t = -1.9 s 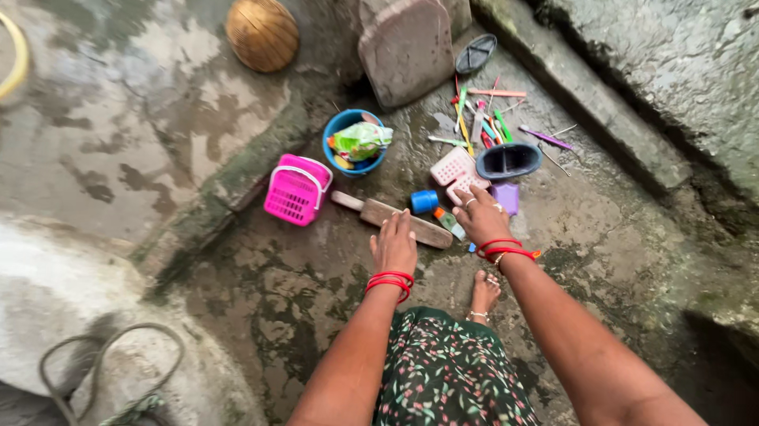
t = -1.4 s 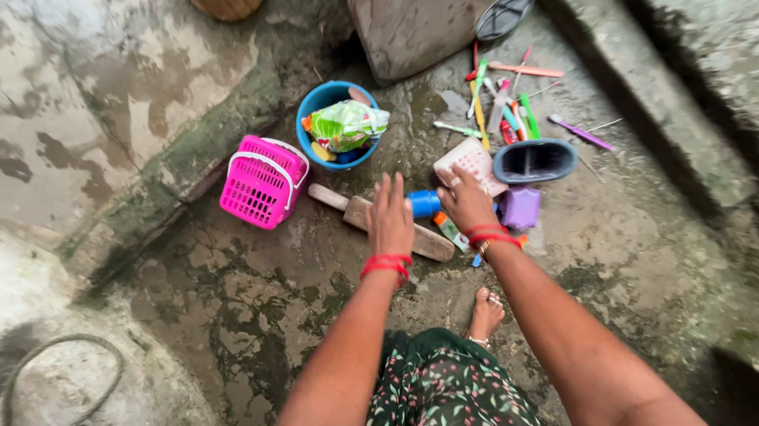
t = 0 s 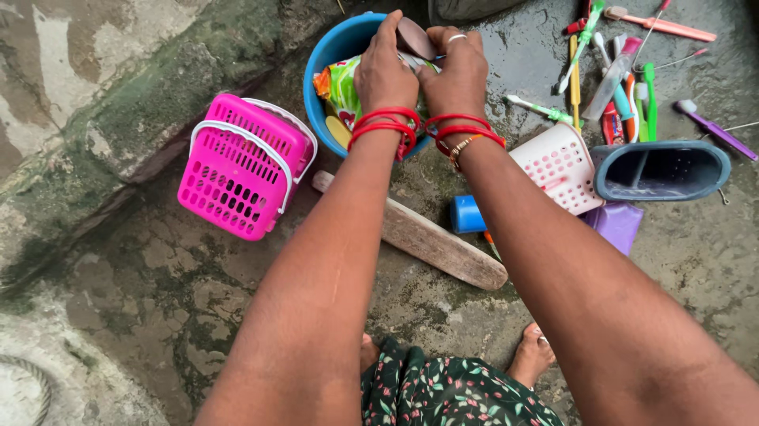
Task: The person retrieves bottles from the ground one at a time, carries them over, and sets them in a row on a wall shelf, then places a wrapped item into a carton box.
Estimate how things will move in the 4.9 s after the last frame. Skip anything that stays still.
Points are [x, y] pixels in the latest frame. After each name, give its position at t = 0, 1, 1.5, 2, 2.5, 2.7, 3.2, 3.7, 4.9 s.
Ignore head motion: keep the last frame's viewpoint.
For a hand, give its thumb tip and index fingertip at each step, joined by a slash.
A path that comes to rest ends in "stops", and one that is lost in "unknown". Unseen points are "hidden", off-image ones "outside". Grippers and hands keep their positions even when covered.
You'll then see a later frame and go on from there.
brown Vaseline lotion bottle: [414, 41] outside hidden hidden hidden hidden hidden hidden hidden
left hand: [407, 65]/[397, 10] [424, 42]/outside outside unknown
right hand: [424, 72]/[431, 35] outside unknown

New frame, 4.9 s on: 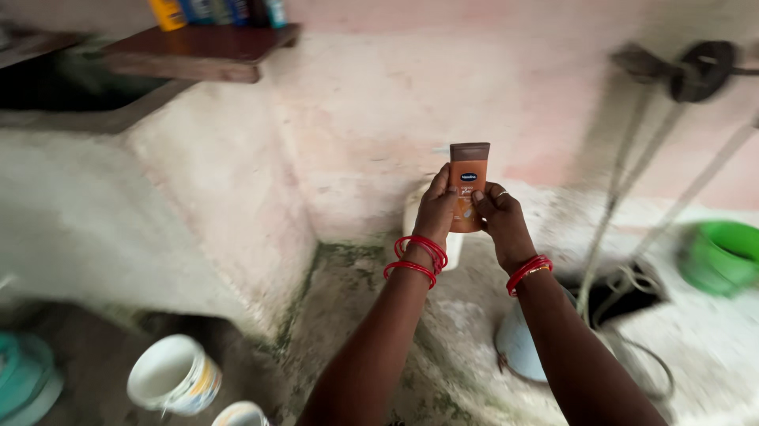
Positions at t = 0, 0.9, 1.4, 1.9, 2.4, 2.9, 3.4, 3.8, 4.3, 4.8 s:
brown Vaseline lotion bottle: [467, 187] [307, 96] [250, 51] [188, 24] [158, 9] [179, 10] [184, 14] [177, 12] stops
left hand: [453, 186]/[453, 165] [279, 83]/[273, 59] [214, 40]/[199, 10] [175, 31]/[164, 17] [141, 16]/[130, 9] [135, 13]/[137, 13] [139, 23]/[143, 22] [141, 21]/[146, 24] stops
right hand: [478, 192]/[469, 189] [297, 79]/[291, 77] [229, 31]/[224, 28] [177, 1]/outside outside [134, 4]/[152, 9] [139, 10]/[154, 4] [136, 11]/[151, 2] [142, 15]/[159, 9] [159, 19]/[170, 9]

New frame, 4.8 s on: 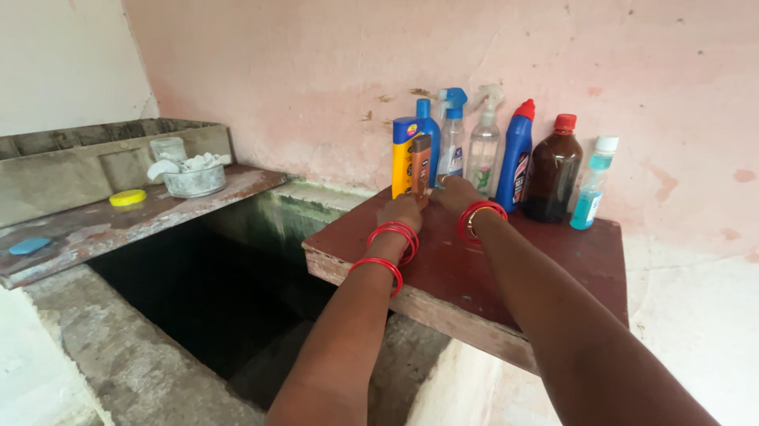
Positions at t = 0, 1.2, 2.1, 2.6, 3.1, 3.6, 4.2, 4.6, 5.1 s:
brown Vaseline lotion bottle: [420, 167] [433, 174] [433, 174] [433, 174] hidden hidden hidden hidden hidden
left hand: [421, 200]/[416, 200] [477, 213]/[473, 202] outside outside outside unknown
right hand: [430, 192]/[442, 178] [482, 213]/[482, 209] outside outside outside unknown

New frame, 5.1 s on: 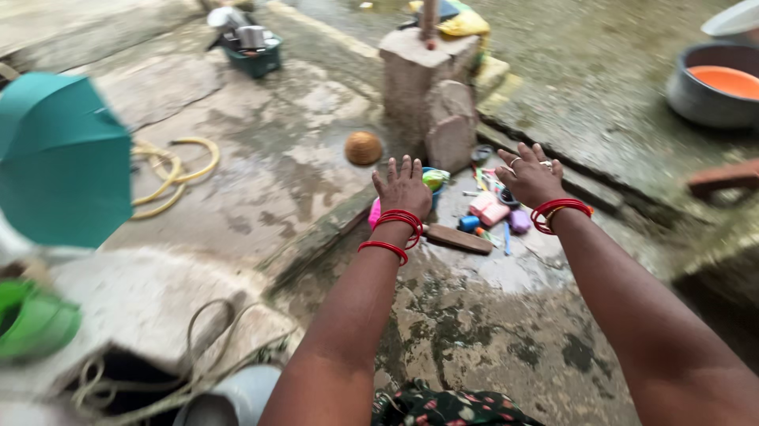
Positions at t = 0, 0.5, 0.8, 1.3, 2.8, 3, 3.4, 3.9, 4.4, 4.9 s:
clear bottle with orange cap: hidden [472, 237] [472, 237] [472, 237] [472, 237] [472, 237] [472, 237] [472, 237] [466, 233] [463, 216]
left hand: [424, 186]/[414, 159] [497, 155]/[488, 133] [513, 137]/[505, 118] [509, 121]/[502, 106] [472, 173]/[465, 175] [468, 188]/[462, 190] [464, 207]/[458, 211] [459, 221]/[454, 228] [455, 222]/[451, 229] [458, 214]/[453, 218]
right hand: [496, 173]/[501, 154] [560, 164]/[567, 151] [556, 146]/[560, 135] [542, 130]/[544, 121] [498, 182]/[497, 176] [493, 191]/[492, 185] [479, 207]/[478, 201] [463, 226]/[461, 218] [461, 229]/[460, 224] [460, 210]/[462, 203]

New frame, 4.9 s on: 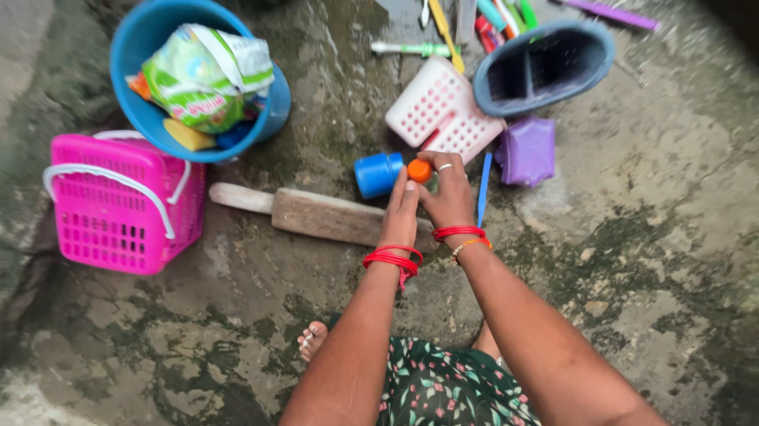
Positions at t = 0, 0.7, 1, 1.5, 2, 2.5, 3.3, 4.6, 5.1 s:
clear bottle with orange cap: [427, 181] [443, 170] [511, 111] hidden hidden hidden hidden hidden hidden
left hand: [411, 183]/[404, 168] [428, 185]/[416, 150] [465, 150]/[422, 41] unknown
right hand: [414, 185]/[422, 156] [481, 141]/[492, 107] [576, 134]/[543, 65] unknown

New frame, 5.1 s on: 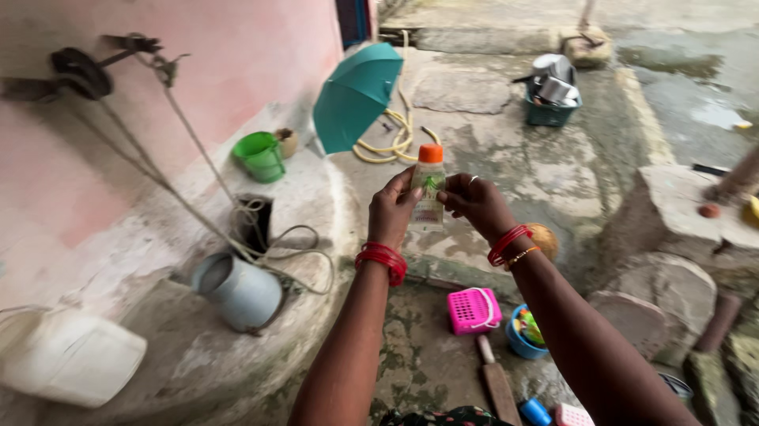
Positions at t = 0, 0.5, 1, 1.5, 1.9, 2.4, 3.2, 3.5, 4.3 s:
clear bottle with orange cap: [428, 185] [308, 200] [185, 228] [31, 289] outside outside outside hidden hidden
left hand: [420, 188]/[417, 166] [289, 205]/[285, 181] [169, 244]/[152, 222] [25, 305]/outside outside outside unknown
right hand: [443, 192]/[443, 188] [319, 195]/[320, 192] [197, 222]/[196, 219] [57, 276]/[43, 276] outside outside outside unknown

